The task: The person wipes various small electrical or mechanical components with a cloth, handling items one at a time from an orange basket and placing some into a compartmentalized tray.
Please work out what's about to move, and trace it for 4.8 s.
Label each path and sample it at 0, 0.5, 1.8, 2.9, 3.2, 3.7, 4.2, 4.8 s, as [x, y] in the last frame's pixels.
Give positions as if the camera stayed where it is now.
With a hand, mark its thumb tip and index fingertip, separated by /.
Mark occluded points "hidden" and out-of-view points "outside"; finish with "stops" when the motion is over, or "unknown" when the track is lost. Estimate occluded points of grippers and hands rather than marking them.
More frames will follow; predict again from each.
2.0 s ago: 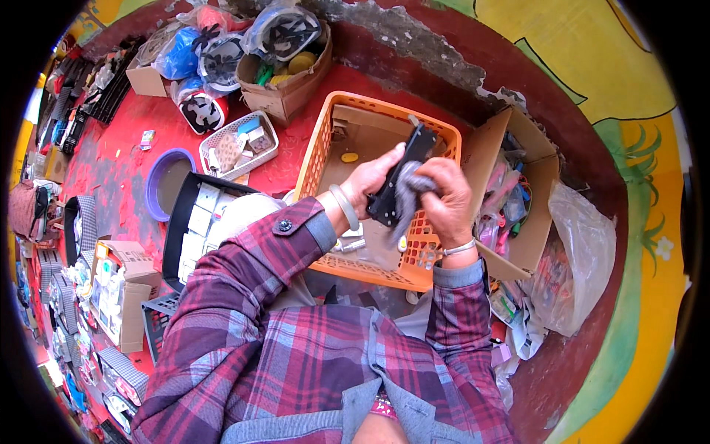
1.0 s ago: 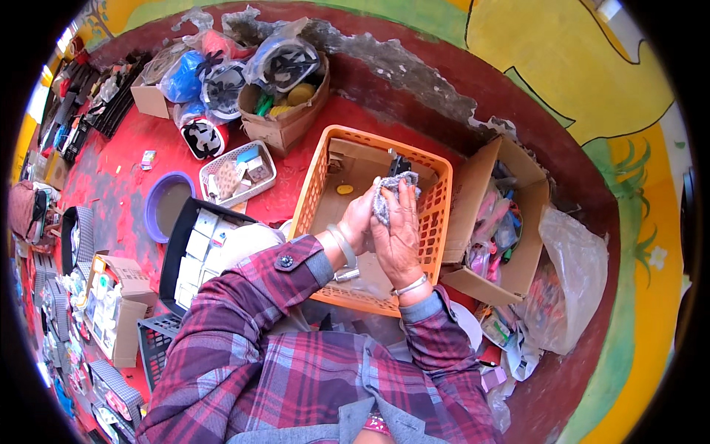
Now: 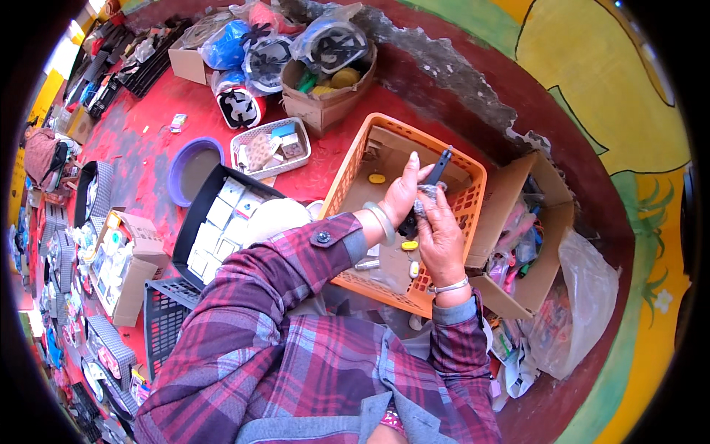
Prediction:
black elongated mechanical component: [427, 189] [431, 194] [388, 330] [364, 329] [352, 276] [344, 276] [325, 238] [367, 245]
grey wiping cloth: [425, 202] [424, 217] [404, 346] [400, 306] [489, 280] [361, 271] [382, 304] [385, 302]
left hand: [413, 154]/[438, 169] [423, 164]/[445, 172] [369, 352]/[384, 334] [374, 344]/[392, 321] [342, 261]/[367, 267] [355, 247]/[385, 254] [308, 207]/[323, 221] [340, 234]/[359, 230]
right hand: [420, 217]/[420, 192] [430, 225]/[428, 204] [409, 347]/[412, 341] [432, 304]/[423, 288] [510, 294]/[508, 275] [336, 300]/[346, 269] [441, 297]/[413, 277] [406, 281]/[406, 265]

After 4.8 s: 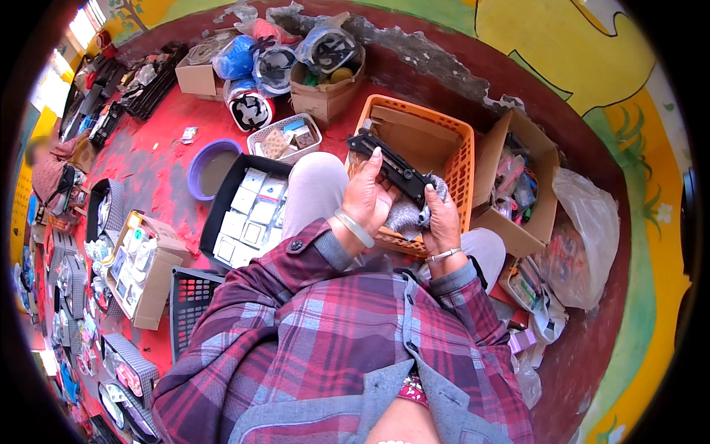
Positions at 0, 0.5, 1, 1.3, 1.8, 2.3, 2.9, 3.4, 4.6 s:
black elongated mechanical component: [392, 166] [380, 172] [377, 146] [501, 231] [491, 443] [451, 374] [451, 367] stops
grey wiping cloth: [415, 211] [442, 204] [439, 227] [468, 289] outside [419, 382] [459, 396] [414, 400] [431, 400]
left hand: [372, 151]/[384, 151] [359, 150]/[381, 152] [365, 121]/[392, 127] [509, 210]/[522, 225] [496, 271]/[492, 282] [471, 254]/[470, 265] [405, 188]/[409, 195] [390, 183]/[395, 189] unknown
right hand: [428, 184]/[425, 176] [460, 183]/[447, 182] [446, 218]/[452, 198] [487, 280]/[487, 262] outside [436, 384]/[432, 380] [478, 387]/[475, 381] [428, 391]/[430, 392] [455, 395]/[451, 392]

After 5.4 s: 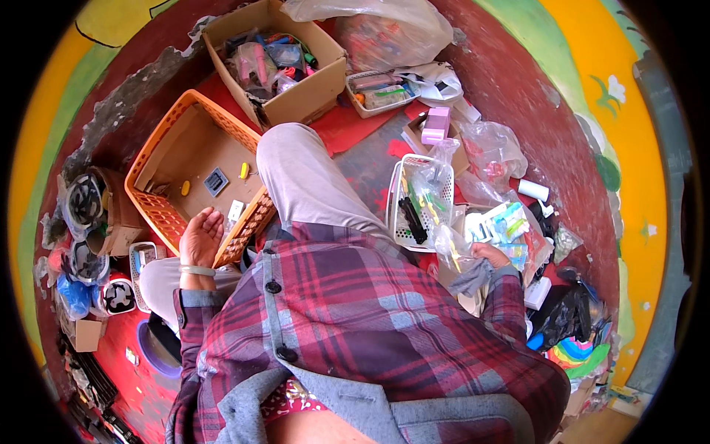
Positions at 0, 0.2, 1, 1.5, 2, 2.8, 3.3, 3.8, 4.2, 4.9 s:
grey wiping cloth: [468, 277] [486, 278] [386, 234] [369, 215] [366, 207] [373, 199] [376, 197] [377, 195] [371, 202] [484, 233]
yellow-handled brush in clear plastic bag: [449, 244] [464, 244] [312, 182] [284, 175] [283, 161] [290, 172] [297, 169] [302, 159] [299, 170] [477, 170]
left hand: [200, 213]/[210, 209] [202, 212]/[211, 208] [273, 172]/[290, 161] [250, 166]/[255, 150] [242, 167]/[249, 148] [233, 165]/[243, 156] [233, 166]/[247, 160] [244, 166]/[254, 151] [257, 168]/[261, 157] [218, 187]/[232, 182]
right hand: [476, 254]/[473, 253] [492, 254]/[489, 253] [395, 220]/[390, 215] [364, 188]/[354, 165] [351, 172]/[345, 172] [365, 152]/[355, 159] [366, 152]/[360, 158] [377, 147]/[367, 153] [366, 163]/[360, 167] [499, 213]/[495, 210]

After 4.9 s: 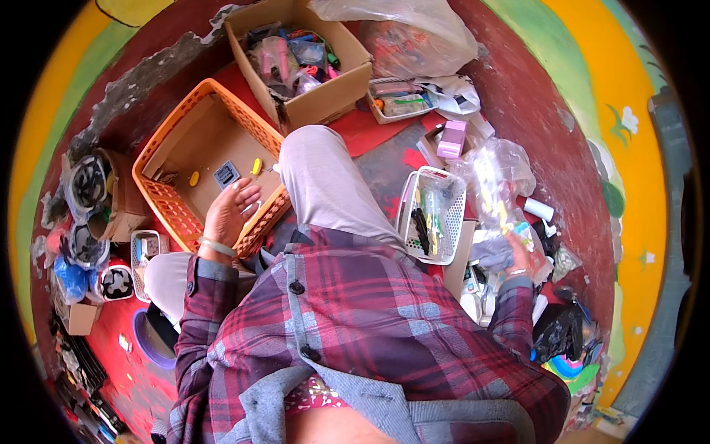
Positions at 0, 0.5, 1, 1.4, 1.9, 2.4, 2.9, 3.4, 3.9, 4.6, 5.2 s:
grey wiping cloth: [490, 251] [460, 283] [388, 119] [296, 92] [288, 114] [280, 123] [278, 107] [261, 107] [197, 231] [223, 184] [202, 238]
yellow-handled brush in clear plastic bag: [494, 191] [432, 208] [432, 208] hidden hidden hidden hidden hidden hidden hidden hidden
white square light switch with grey back: [226, 174] [226, 174] [226, 174] [226, 174] [226, 174] [227, 173] [189, 145] [175, 217] [188, 231] [212, 253] hidden
left hand: [235, 184]/[249, 180] [213, 190]/[223, 187] [168, 197]/[173, 193] [191, 190]/[196, 190] [237, 184]/[221, 188] [246, 178]/[222, 174] [189, 159]/[199, 140] [153, 213]/[182, 174] [197, 228]/[210, 201] [191, 232]/[219, 207] [184, 225]/[198, 197]
right hand: [507, 233]/[503, 229] [459, 262]/[458, 265] [414, 58]/[387, 62] [316, 54]/[301, 58] [302, 75]/[293, 78] [292, 86]/[288, 95] [295, 81]/[284, 81] [295, 72]/[261, 80] [221, 260]/[191, 246] [219, 172]/[219, 173] [209, 241]/[189, 211]

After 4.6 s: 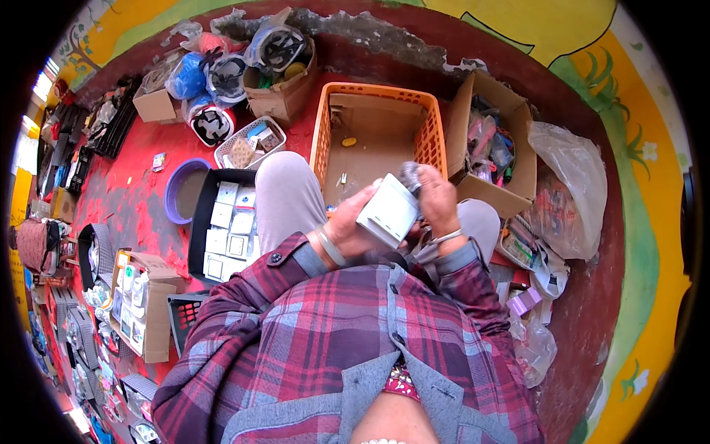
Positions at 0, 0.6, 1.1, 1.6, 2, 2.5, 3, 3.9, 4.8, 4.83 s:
grey wiping cloth: [412, 179] [372, 191] [381, 196] [390, 198] [394, 195] [391, 195] [377, 209] [416, 199] stops
white square light switch with grey back: [389, 210] hidden hidden hidden hidden hidden hidden [398, 210] [408, 203] [402, 206]
left hand: [371, 179]/[408, 189] [367, 168]/[394, 167] [359, 177]/[389, 176] [369, 175]/[396, 179] [367, 175]/[393, 179] [368, 178]/[393, 180] [366, 179]/[394, 184] [373, 177]/[400, 191] [378, 173]/[406, 182] [378, 175]/[406, 184]
right hand: [422, 170]/[415, 169] [377, 199]/[384, 166] [364, 209]/[370, 172] [374, 215]/[378, 180] [379, 212]/[382, 180] [374, 208]/[375, 177] [374, 207]/[377, 174] [434, 175]/[421, 181] [424, 180]/[412, 180] [421, 180]/[409, 181]

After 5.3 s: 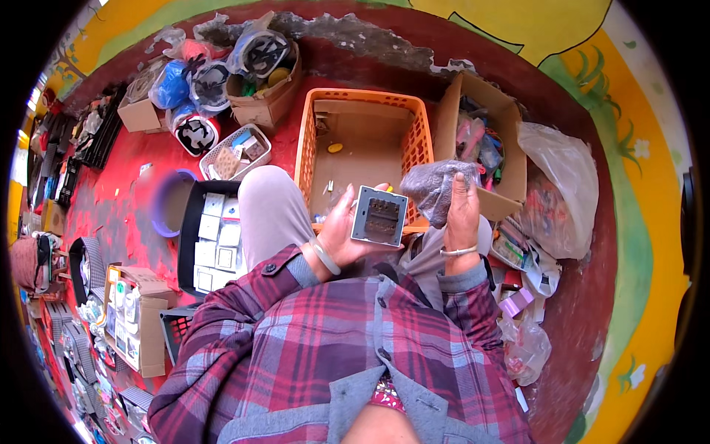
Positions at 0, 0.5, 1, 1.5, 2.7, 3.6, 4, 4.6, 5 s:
grey wiping cloth: [435, 186] [399, 206] [413, 214] [373, 233] [404, 208] [415, 200] [419, 204] [409, 221] [389, 225]
white square light switch with grey back: [379, 216] [386, 235] [377, 221] [362, 199] [342, 183] [388, 228] [363, 189] [388, 197] [373, 194]
left hand: [352, 185]/[389, 187] [377, 201]/[403, 214] [358, 189]/[392, 194] [334, 174]/[368, 172] [312, 163]/[346, 154] [371, 192]/[402, 198] [373, 206]/[364, 160] [384, 229]/[372, 161] [358, 207]/[377, 169]
right hand: [452, 175]/[444, 169] [391, 214]/[393, 204] [411, 219]/[410, 210] [379, 247]/[374, 224] [417, 193]/[407, 184] [422, 189]/[414, 191] [441, 182]/[422, 177] [410, 199]/[401, 190] [391, 201]/[375, 201]

